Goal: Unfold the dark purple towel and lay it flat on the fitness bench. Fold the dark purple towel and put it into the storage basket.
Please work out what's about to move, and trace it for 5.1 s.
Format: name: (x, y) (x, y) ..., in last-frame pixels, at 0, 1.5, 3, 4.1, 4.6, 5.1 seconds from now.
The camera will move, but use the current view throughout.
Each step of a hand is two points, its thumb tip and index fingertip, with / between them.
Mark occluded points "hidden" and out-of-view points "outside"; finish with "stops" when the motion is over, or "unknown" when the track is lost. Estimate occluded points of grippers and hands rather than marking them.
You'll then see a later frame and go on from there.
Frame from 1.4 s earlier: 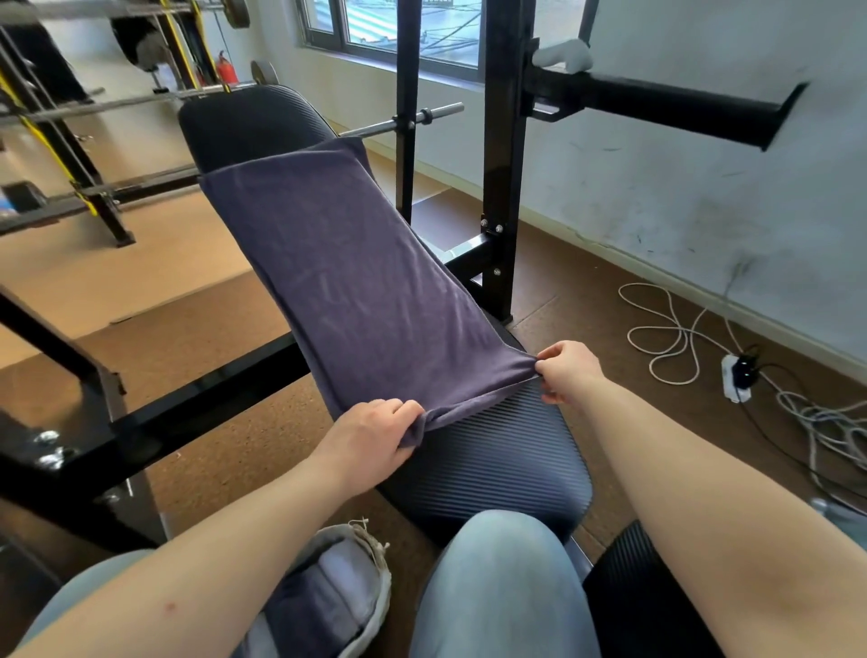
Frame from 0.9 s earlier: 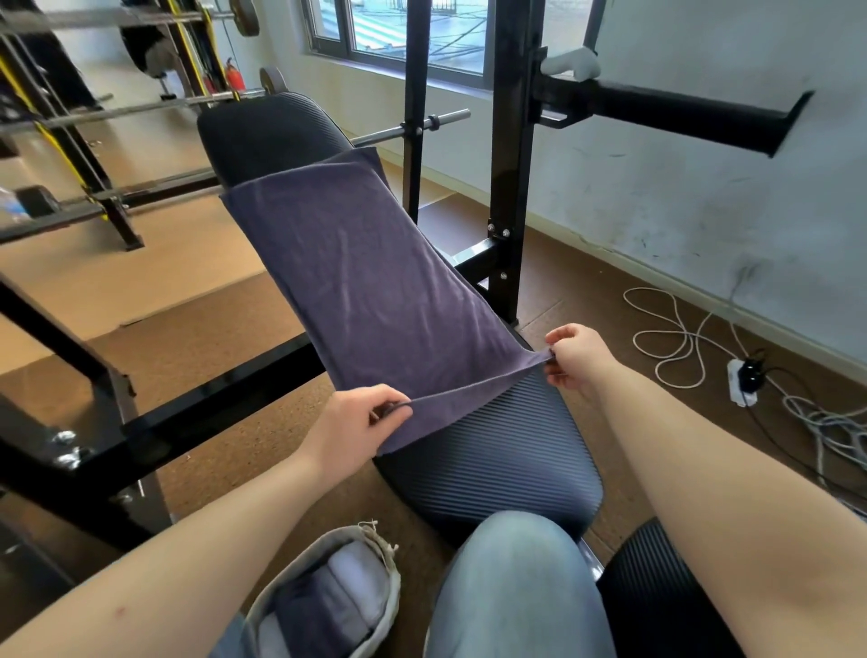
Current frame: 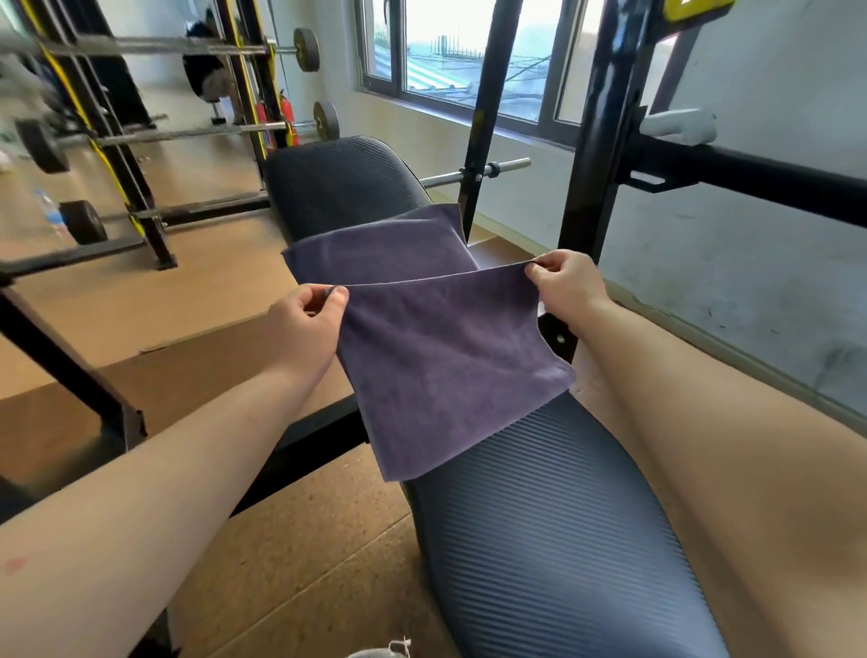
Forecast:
dark purple towel: (433, 339) (416, 369) outside outside outside outside
left hand: (337, 283)/(340, 292) (284, 304)/(282, 303) outside outside outside outside
right hand: (527, 262)/(524, 265) (507, 295)/(476, 282) outside outside outside outside

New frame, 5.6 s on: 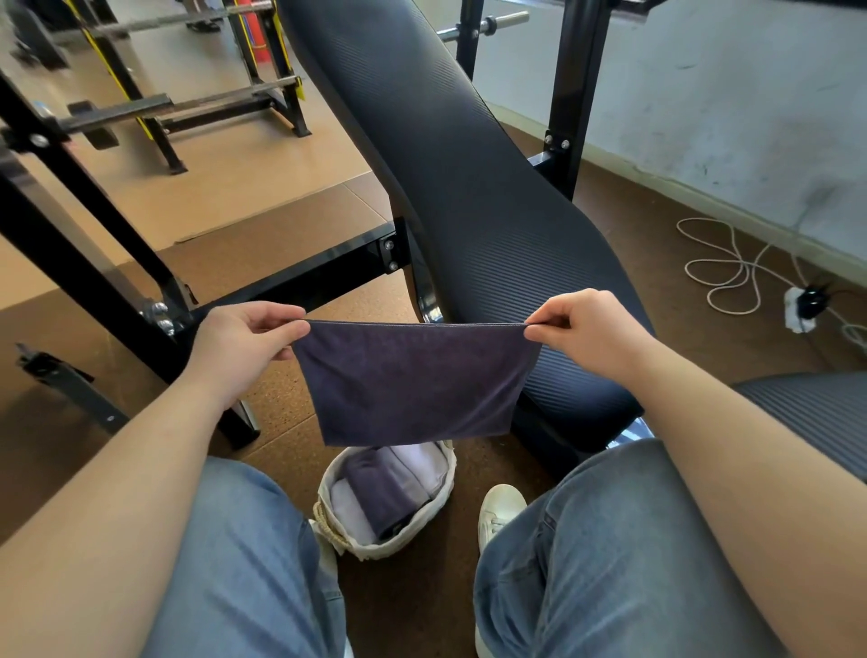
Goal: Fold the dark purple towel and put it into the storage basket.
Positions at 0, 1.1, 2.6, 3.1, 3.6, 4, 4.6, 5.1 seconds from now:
dark purple towel: (416, 381) (437, 408) (450, 400) (450, 407) (457, 404) (455, 401) (467, 429) (470, 436)
left hand: (303, 321)/(303, 306) (377, 307)/(381, 321) (405, 339)/(384, 327) (378, 367)/(392, 355) (386, 383)/(414, 359) (415, 394)/(400, 399) (419, 406)/(412, 409) (428, 414)/(431, 408)
right hand: (527, 331)/(524, 329) (483, 305)/(484, 318) (467, 352)/(454, 345) (468, 368)/(459, 361) (478, 352)/(467, 347) (477, 354)/(466, 348) (486, 362)/(479, 357) (486, 368)/(477, 364)

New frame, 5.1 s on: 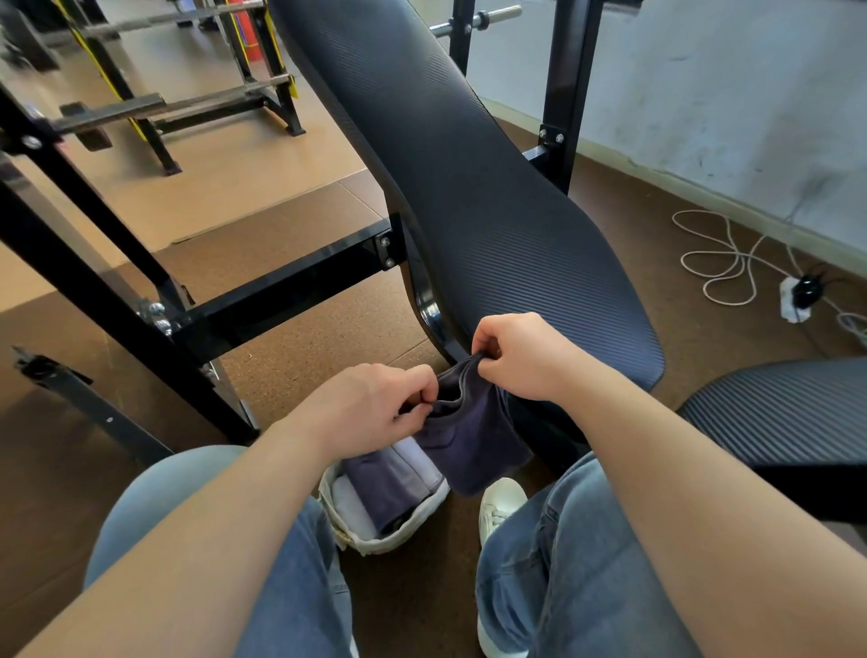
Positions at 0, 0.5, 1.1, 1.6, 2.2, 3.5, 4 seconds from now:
dark purple towel: (469, 427) (460, 405) (435, 387) (436, 382) (433, 394) (433, 377) (433, 367)
left hand: (427, 407)/(429, 401) (410, 390)/(408, 385) (385, 331)/(392, 337) (378, 344)/(402, 333) (387, 364)/(400, 348) (374, 332)/(383, 313) (385, 347)/(389, 319)
right hand: (483, 361)/(474, 357) (509, 344)/(491, 341) (488, 328)/(482, 320) (495, 336)/(479, 332) (480, 347)/(460, 340) (467, 334)/(457, 312) (479, 331)/(470, 320)

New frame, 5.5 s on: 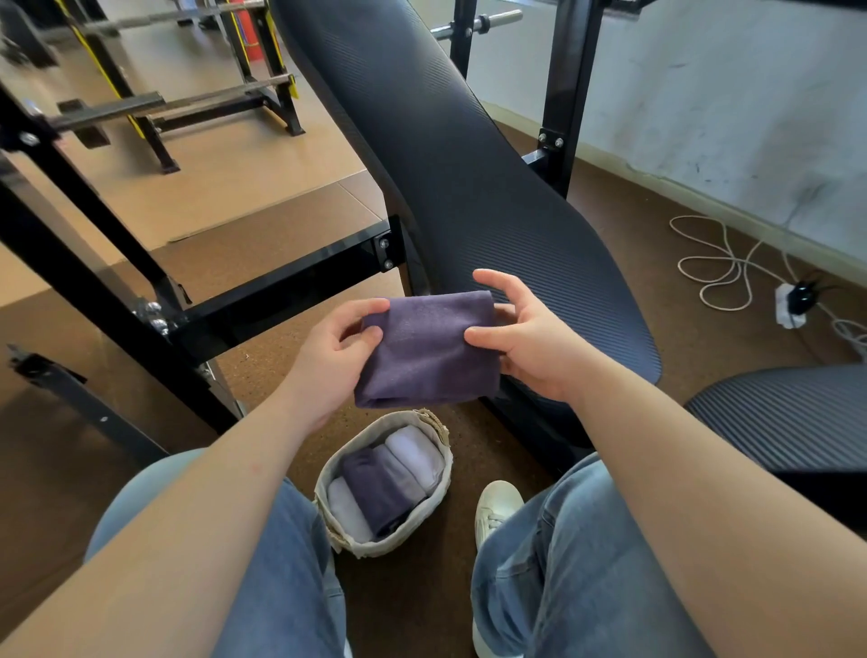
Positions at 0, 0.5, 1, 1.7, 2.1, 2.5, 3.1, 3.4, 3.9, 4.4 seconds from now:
dark purple towel: (428, 349) (427, 348) (418, 334) (380, 372) (370, 393) (382, 411) (389, 452) (387, 455) (394, 462) (391, 463)
left hand: (376, 324)/(389, 304) (397, 376)/(382, 315) (387, 357)/(376, 310) (328, 342)/(339, 318) (330, 365)/(338, 348) (345, 388)/(344, 371) (378, 479)/(369, 452) (381, 490)/(364, 455) (383, 500)/(358, 456) (388, 503)/(361, 454)
right hand: (461, 335)/(468, 272) (467, 356)/(448, 309) (450, 339)/(447, 314) (395, 352)/(406, 354) (365, 384)/(371, 367) (377, 406)/(375, 391) (394, 446)/(387, 425) (396, 448)/(385, 417) (399, 488)/(373, 455) (397, 490)/(370, 456)

